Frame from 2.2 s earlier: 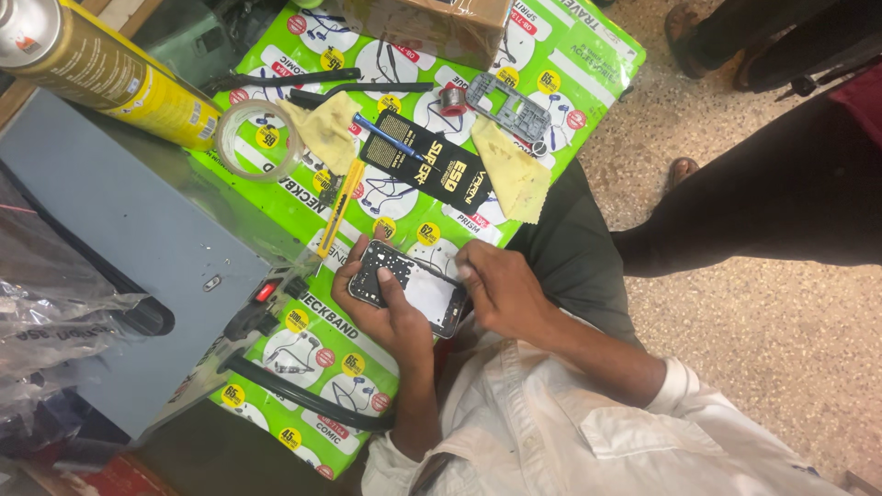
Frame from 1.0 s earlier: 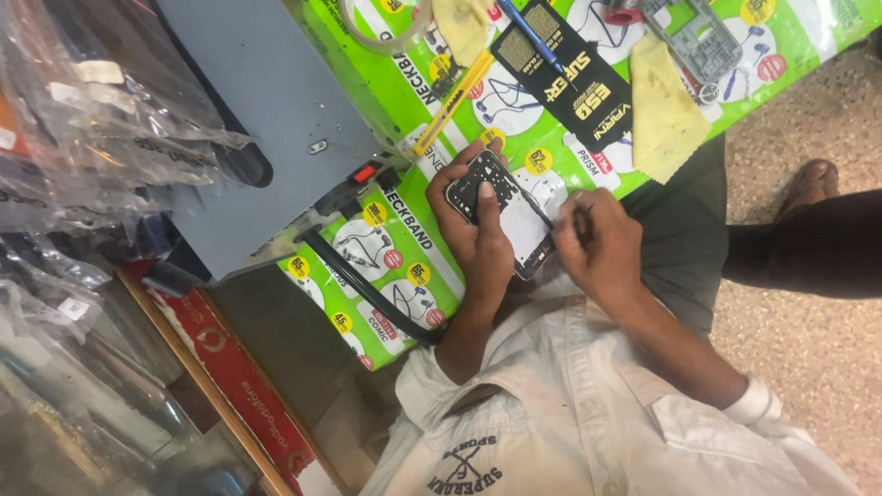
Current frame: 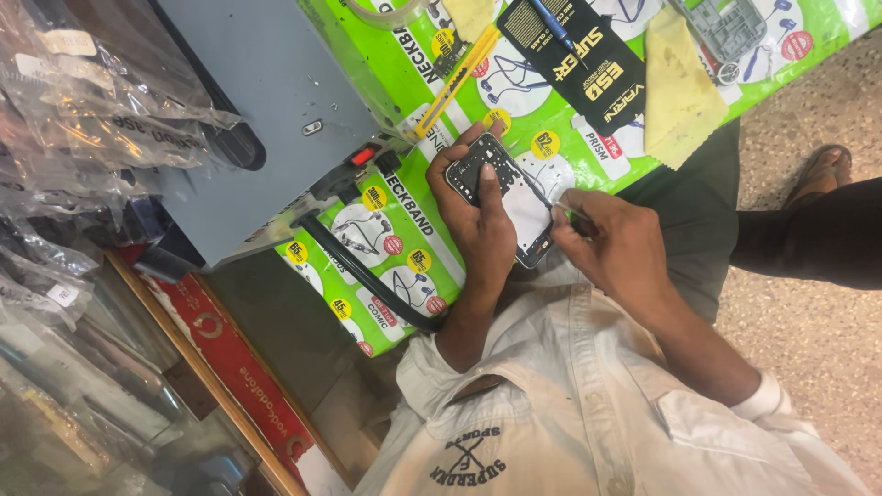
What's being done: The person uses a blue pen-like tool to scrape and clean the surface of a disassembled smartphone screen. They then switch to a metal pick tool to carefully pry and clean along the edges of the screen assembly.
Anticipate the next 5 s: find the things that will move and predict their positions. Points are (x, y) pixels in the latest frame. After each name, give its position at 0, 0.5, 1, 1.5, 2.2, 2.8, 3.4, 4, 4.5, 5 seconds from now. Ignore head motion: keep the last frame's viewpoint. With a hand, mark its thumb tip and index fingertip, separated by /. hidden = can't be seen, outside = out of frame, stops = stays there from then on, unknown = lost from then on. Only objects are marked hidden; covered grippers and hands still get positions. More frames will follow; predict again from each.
disassembled smartphone: (504, 200) (507, 199) (506, 198) (507, 199) (509, 199) (510, 200) (520, 205) stops
thin metal pick tool: (579, 216) (633, 212) (687, 208) (640, 260) (630, 266) (605, 242) (616, 232) (620, 260) (610, 254) (604, 246)
left hand: (489, 166)/(468, 146) (491, 165)/(468, 146) (491, 167)/(468, 145) (491, 164)/(470, 145) (492, 165)/(471, 146) (497, 169)/(473, 145) (500, 180)/(482, 142) (502, 185)/(496, 171) stops
right hand: (554, 219)/(566, 197) (589, 197)/(602, 193) (732, 173)/(657, 201) (611, 244)/(629, 249) (601, 252)/(620, 260) (569, 213)/(590, 225) (579, 207)/(601, 218) (585, 234)/(610, 246) (576, 229)/(602, 243) (571, 224)/(593, 235)

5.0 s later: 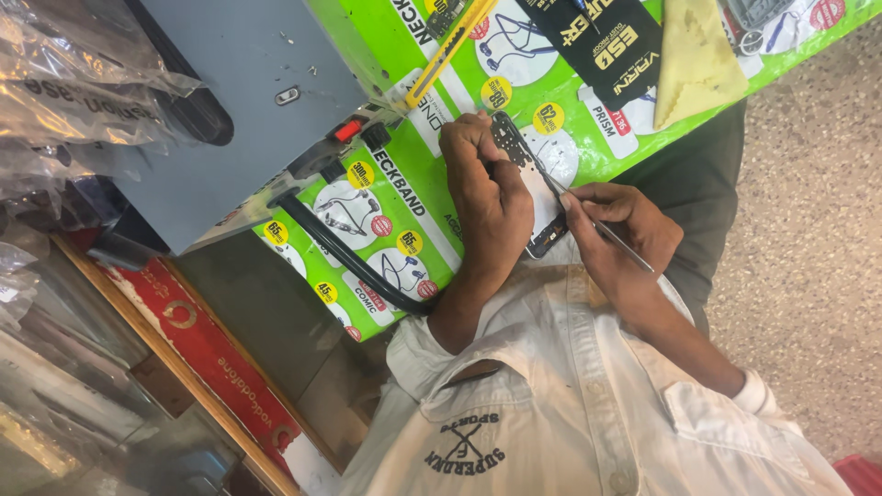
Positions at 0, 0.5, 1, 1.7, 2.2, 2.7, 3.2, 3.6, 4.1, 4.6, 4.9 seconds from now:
disassembled smartphone: (525, 185) (540, 197) (534, 189) stops
thin metal pick tool: (602, 227) (591, 217) (612, 236) (610, 245) (623, 231) (615, 237) (619, 233) (612, 222) (624, 242) (609, 217) (618, 224)
right hand: (569, 203)/(592, 215) (565, 191)/(587, 201) (584, 221)/(610, 219) (578, 215)/(602, 226) (580, 200)/(604, 194) (568, 206)/(591, 210) (572, 199)/(590, 202) (573, 195)/(588, 197) (575, 206)/(591, 211) (569, 189)/(583, 195) (571, 195)/(589, 198)

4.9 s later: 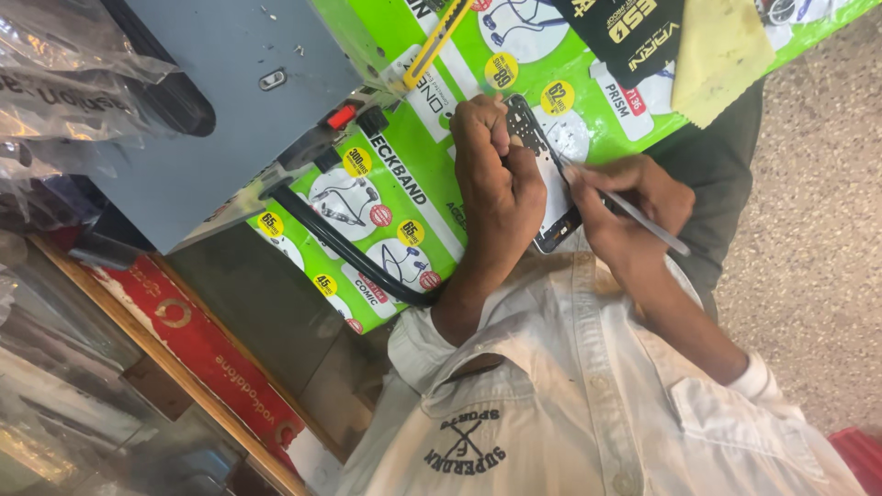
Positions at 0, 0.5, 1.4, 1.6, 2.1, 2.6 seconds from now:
disassembled smartphone: (542, 174) (540, 174) (543, 174) (540, 174) (540, 173) (511, 154)
thin metal pick tool: (627, 208) (622, 202) (639, 202) (631, 188) (620, 165) (691, 105)
left hand: (511, 147)/(502, 137) (512, 149)/(503, 142) (512, 148)/(503, 138) (513, 148)/(504, 136) (510, 145)/(501, 135) (484, 140)/(476, 134)
right hand: (578, 178)/(597, 181) (574, 171)/(592, 178) (579, 171)/(599, 180) (575, 159)/(595, 168) (562, 135)/(584, 147) (606, 90)/(631, 93)

